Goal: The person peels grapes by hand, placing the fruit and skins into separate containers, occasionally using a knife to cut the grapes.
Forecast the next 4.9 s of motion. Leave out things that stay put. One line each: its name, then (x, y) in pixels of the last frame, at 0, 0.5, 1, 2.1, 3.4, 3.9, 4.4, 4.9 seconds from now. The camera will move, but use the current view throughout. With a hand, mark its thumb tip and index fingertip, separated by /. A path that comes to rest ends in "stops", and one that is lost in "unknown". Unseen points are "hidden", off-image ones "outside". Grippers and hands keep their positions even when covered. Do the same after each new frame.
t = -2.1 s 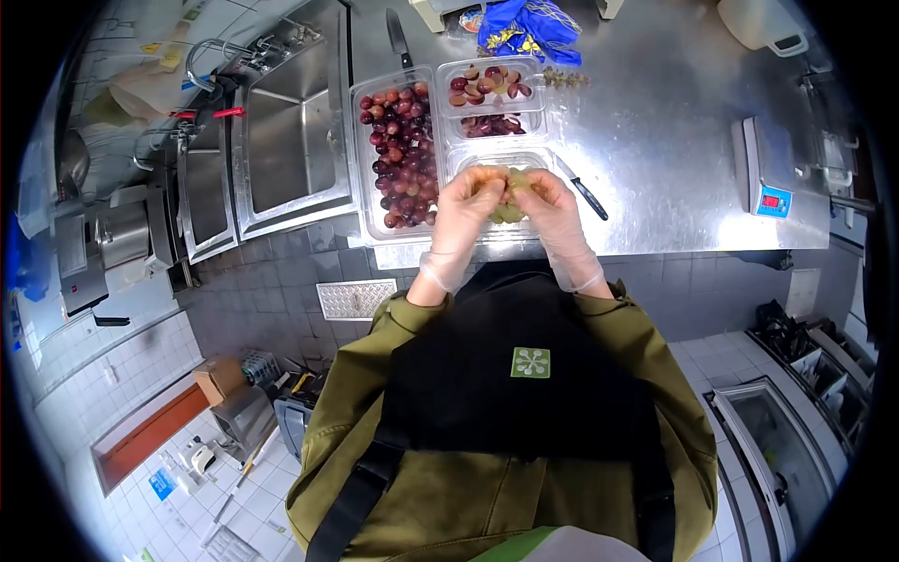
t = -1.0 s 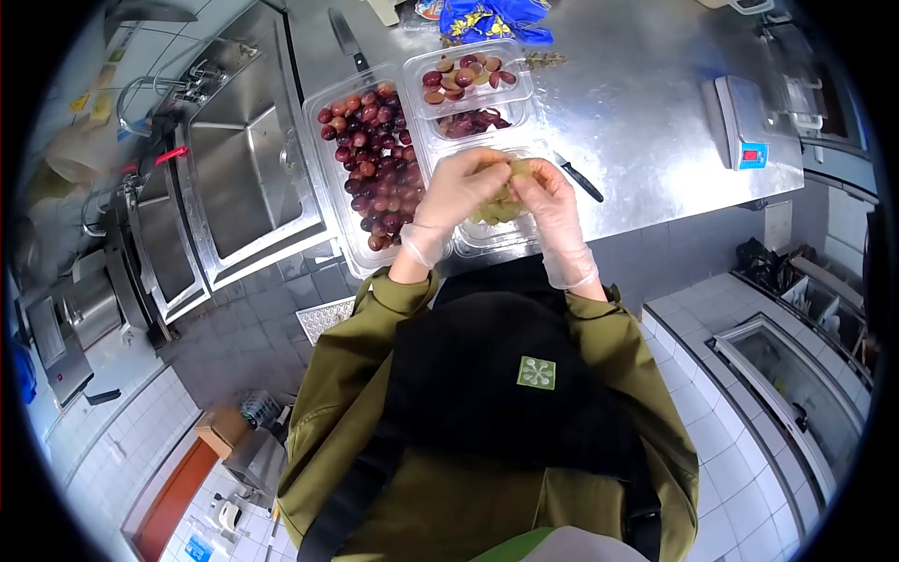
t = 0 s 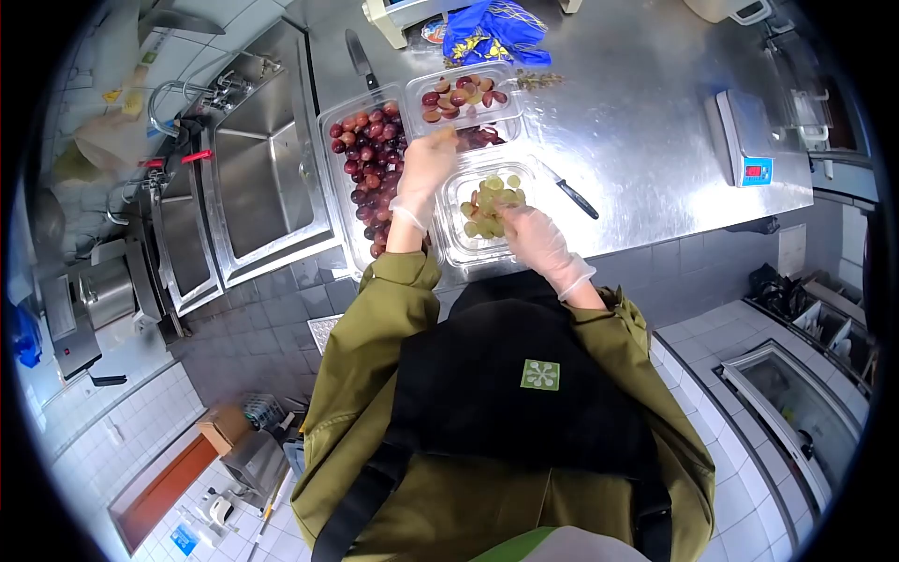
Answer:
left hand: (449, 144)/(450, 129) (445, 144)/(447, 130) (494, 221)/(509, 187) (485, 189)/(485, 185) (475, 105)/(467, 91) (515, 192)/(512, 171) (508, 232)/(508, 216) (520, 254)/(530, 232)
right hand: (507, 219)/(496, 200) (506, 202)/(496, 192) (513, 172)/(469, 171) (505, 196)/(490, 189) (510, 221)/(503, 211) (533, 172)/(500, 160) (513, 186)/(478, 181) (527, 195)/(490, 186)

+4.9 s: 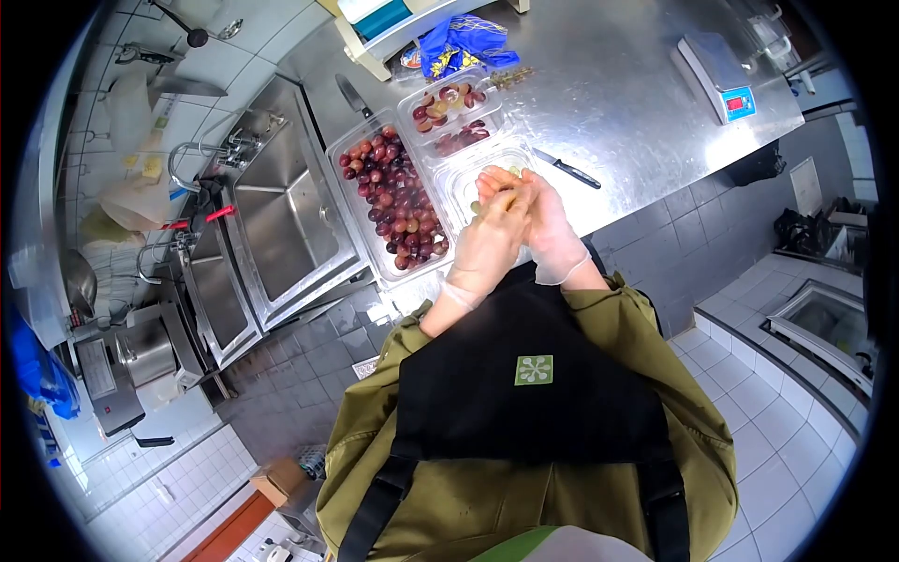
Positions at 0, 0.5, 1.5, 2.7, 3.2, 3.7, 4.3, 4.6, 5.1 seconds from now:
left hand: (524, 219)/(528, 196) (513, 206)/(514, 201) (515, 199)/(516, 190) (499, 175)/(500, 173) (514, 208)/(516, 195) (521, 211)/(522, 205) (527, 215)/(523, 211) (522, 213)/(518, 213) (479, 177)/(481, 175)
right hand: (521, 171)/(487, 171) (508, 171)/(475, 175) (523, 168)/(488, 169) (517, 191)/(494, 168) (533, 169)/(500, 160) (529, 174)/(499, 172) (531, 174)/(504, 174) (525, 176)/(500, 178) (524, 174)/(509, 168)

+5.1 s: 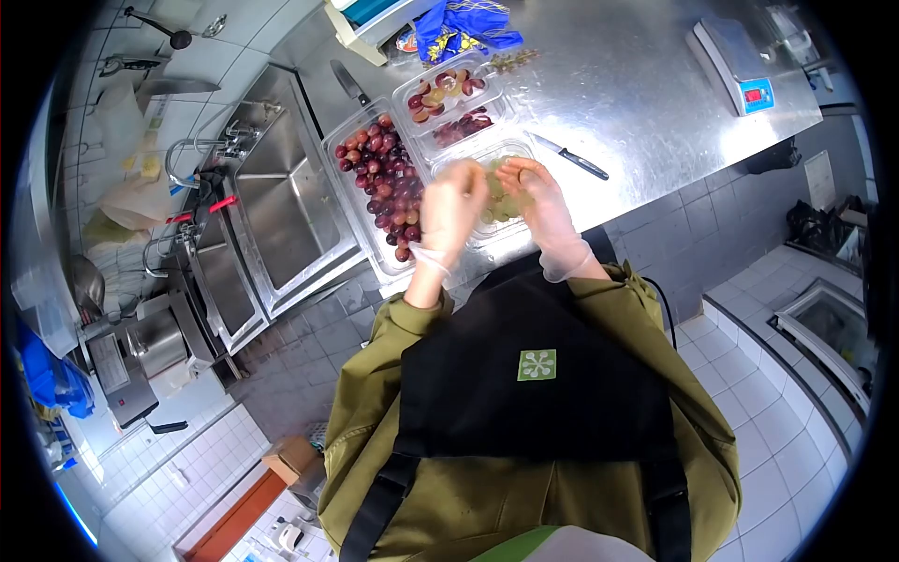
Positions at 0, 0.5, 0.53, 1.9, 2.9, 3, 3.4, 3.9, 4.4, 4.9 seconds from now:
left hand: (476, 175)/(478, 172) (463, 138)/(457, 134) (463, 139)/(457, 134) (453, 134)/(447, 139) (531, 193)/(528, 175) (525, 190)/(523, 176) (516, 179)/(517, 174) (500, 173)/(500, 167) (504, 178)/(505, 171) (444, 133)/(452, 133)
right hand: (525, 170)/(509, 163) (508, 162)/(493, 148) (514, 157)/(494, 146) (544, 148)/(498, 153) (525, 162)/(499, 151) (542, 156)/(497, 149) (529, 160)/(492, 158) (509, 177)/(507, 173) (512, 179)/(509, 178) (521, 187)/(513, 182)

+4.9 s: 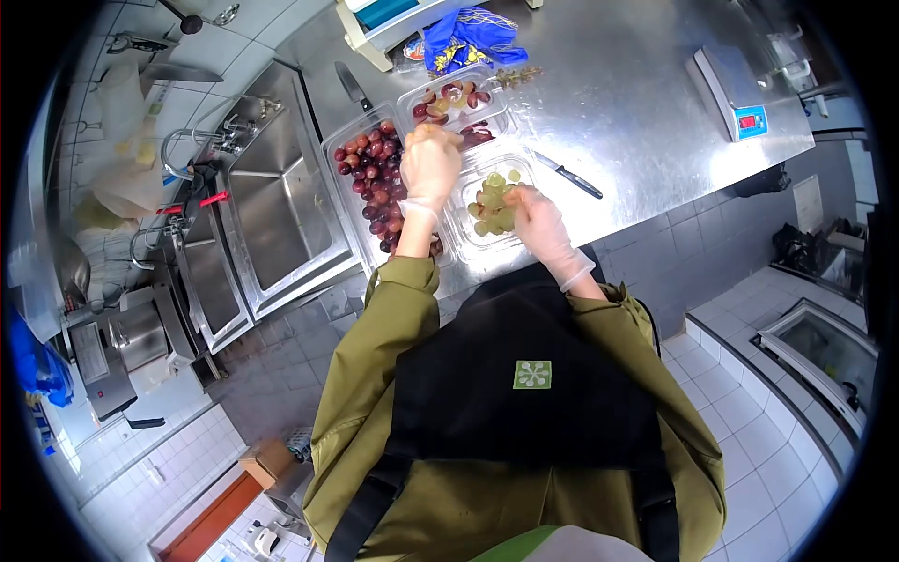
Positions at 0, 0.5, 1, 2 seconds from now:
left hand: (448, 143)/(455, 144) (437, 127)/(448, 119) (509, 194)/(510, 182) (506, 188)/(503, 183)
right hand: (519, 201)/(512, 196) (515, 195)/(501, 194) (525, 166)/(491, 166) (522, 173)/(494, 167)

